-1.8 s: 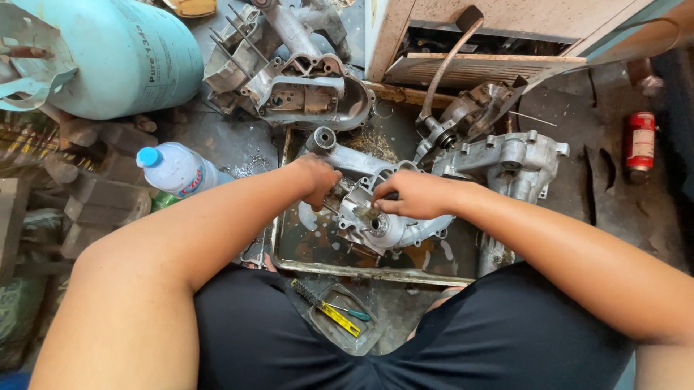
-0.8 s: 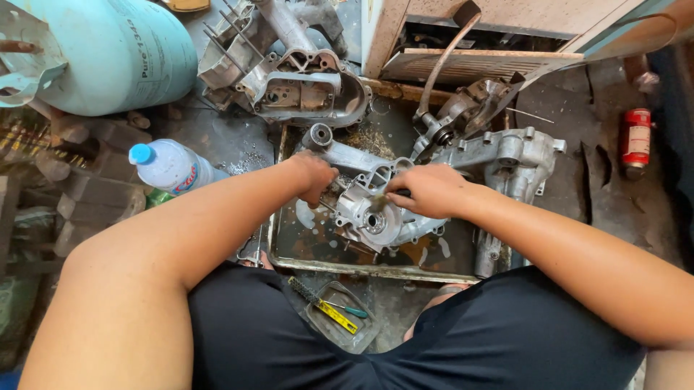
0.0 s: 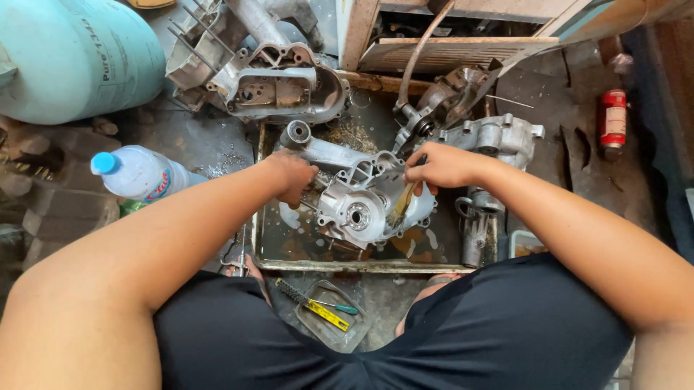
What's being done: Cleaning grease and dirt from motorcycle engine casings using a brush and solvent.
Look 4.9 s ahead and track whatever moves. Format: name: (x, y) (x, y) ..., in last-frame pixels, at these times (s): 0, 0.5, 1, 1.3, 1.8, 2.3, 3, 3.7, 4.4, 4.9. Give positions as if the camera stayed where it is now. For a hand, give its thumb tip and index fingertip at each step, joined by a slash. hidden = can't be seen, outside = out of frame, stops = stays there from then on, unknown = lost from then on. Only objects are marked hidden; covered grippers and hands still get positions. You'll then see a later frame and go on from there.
small black-handled cleaning brush: (409, 188) (384, 186) (390, 185) (392, 187) (400, 194) (397, 213) (394, 208) (395, 221) (405, 214) (387, 219)
green coiled air hose with metal blow gun: (231, 268) (231, 268) (231, 268) (231, 268) (231, 268) (231, 268) (231, 268) (231, 268) (122, 318) (110, 322)
left hand: (293, 205)/(308, 176) (303, 210)/(313, 183) (302, 212)/(314, 182) (303, 209)/(312, 184) (302, 212)/(312, 184) (289, 215)/(321, 178) (126, 188)/(101, 155) (258, 260)/(234, 255) (143, 259)/(139, 259) (198, 241)/(165, 247)
right hand: (405, 179)/(409, 187) (386, 185)/(385, 187) (387, 188)/(389, 193) (389, 187)/(390, 190) (397, 194)/(398, 197) (397, 220)/(388, 215) (392, 215)/(387, 212) (390, 224)/(388, 220) (401, 219)/(396, 216) (383, 223)/(382, 220)

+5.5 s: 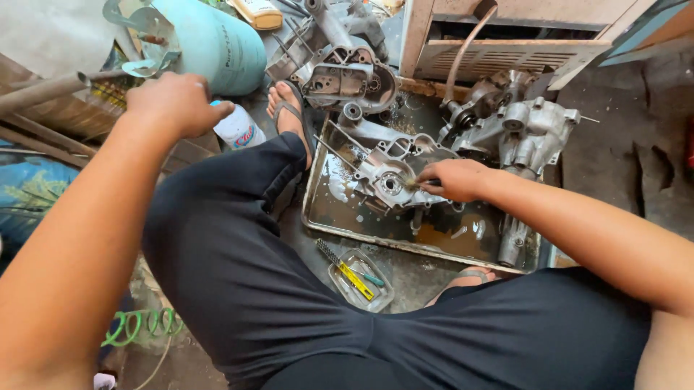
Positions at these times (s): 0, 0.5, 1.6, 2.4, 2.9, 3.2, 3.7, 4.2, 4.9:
small black-handled cleaning brush: (423, 182) (429, 173) (406, 152) (420, 162) (420, 173) (418, 174) (419, 166) (410, 159) (403, 148)
left hand: (234, 105)/(203, 104) (321, 102)/(308, 103) (365, 136)/(356, 140) (367, 139)/(357, 142) (368, 144)/(360, 146) (368, 143)/(360, 146) (366, 141)/(359, 142) (366, 138)/(359, 140) (370, 134)/(364, 138)
right hand: (421, 188)/(417, 184) (423, 175)/(420, 175) (401, 154)/(400, 156) (411, 162)/(411, 166) (414, 173)/(412, 175) (412, 173)/(412, 177) (410, 165)/(409, 168) (409, 159)/(410, 162) (397, 148)/(397, 153)

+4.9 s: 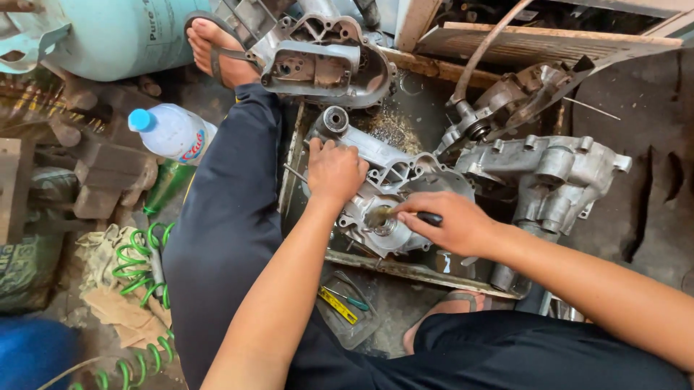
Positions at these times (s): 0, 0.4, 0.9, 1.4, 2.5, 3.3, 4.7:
small black-handled cleaning brush: (406, 214) (405, 239) (399, 227) (428, 224) (411, 248) (413, 251) (428, 228)
left hand: (358, 159)/(351, 162) (358, 161)/(351, 162) (359, 160)/(351, 162) (359, 159)/(351, 163) (354, 180)/(346, 178) (355, 173)/(350, 173) (361, 159)/(354, 166)
right hand: (397, 219)/(396, 217) (395, 245)/(400, 247) (389, 233)/(402, 234) (423, 228)/(415, 222) (417, 242)/(404, 244) (418, 245)/(405, 243) (431, 229)/(422, 223)

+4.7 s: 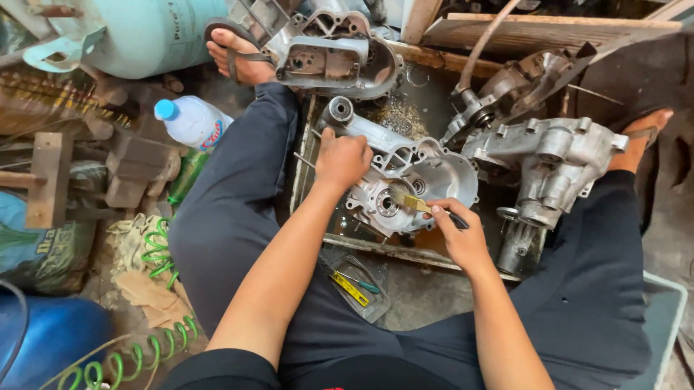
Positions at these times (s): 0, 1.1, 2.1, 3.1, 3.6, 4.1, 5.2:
small black-handled cleaning brush: (429, 209) (426, 226) (438, 226) (425, 202) (430, 204) (423, 216) (418, 202)
left hand: (367, 148)/(361, 155) (367, 160)/(360, 160) (378, 143)/(364, 156) (393, 147)/(375, 157) stops
right hand: (432, 209)/(424, 205) (428, 224)/(419, 227) (437, 225)/(434, 219) (425, 197)/(417, 203) (427, 202)/(423, 203) (420, 212)/(414, 216) (418, 203)/(410, 203)

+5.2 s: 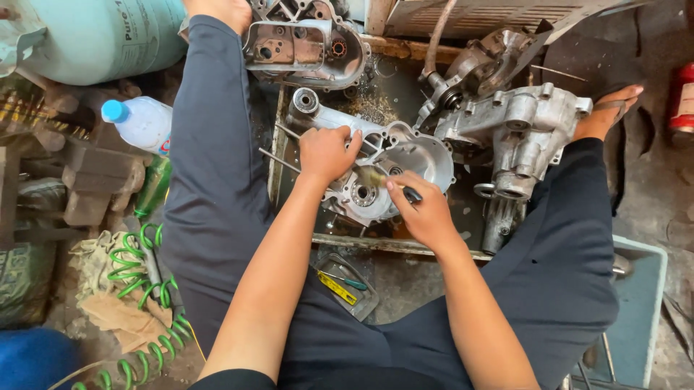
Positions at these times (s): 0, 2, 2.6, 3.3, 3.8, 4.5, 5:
silver crankcase half with bearing and long studs: (371, 170) (371, 170) (371, 170) (371, 170) (351, 204) (348, 217) (342, 217)
large plastic bottle with blue cap: (145, 125) (267, 116) (391, 162) (508, 156) (495, 156) (489, 171) (478, 173)
right hand: (389, 184)/(381, 186) (423, 162)/(398, 153) (526, 165)/(503, 153) (473, 167)/(557, 119) (491, 163)/(536, 139) (458, 183)/(492, 160) (443, 192)/(496, 161)

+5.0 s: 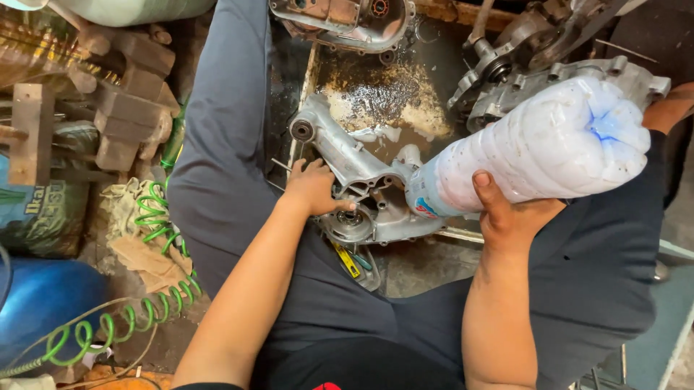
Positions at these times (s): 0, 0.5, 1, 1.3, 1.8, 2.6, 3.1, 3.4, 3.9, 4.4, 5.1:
silver crankcase half with bearing and long studs: (364, 190) (367, 188) (404, 150) (414, 142) (418, 130) (410, 116) (379, 110) stops
large plastic bottle with blue cap: (526, 154) (535, 163) (560, 166) (603, 167) (633, 183) (611, 82) (570, 57) (550, 57) (543, 57) (605, 68) (656, 154)
left hand: (359, 206)/(324, 191) (348, 209)/(329, 188) (398, 157)/(369, 132) (409, 146)/(371, 122) (403, 119)/(380, 111) (388, 117)/(392, 111) (467, 168)/(471, 84) (480, 153)/(467, 93) (480, 152)/(469, 96) (462, 139)/(472, 73) (403, 72)/(452, 58)
right hand: (481, 171)/(548, 143) (489, 167)/(537, 155) (521, 174)/(576, 153) (575, 170)/(631, 154) (651, 185)/outside (589, 85)/(655, 65) (524, 69)/(659, 38) (488, 70)/(617, 35) (473, 67)/(582, 48) (599, 59)/(672, 57) outside

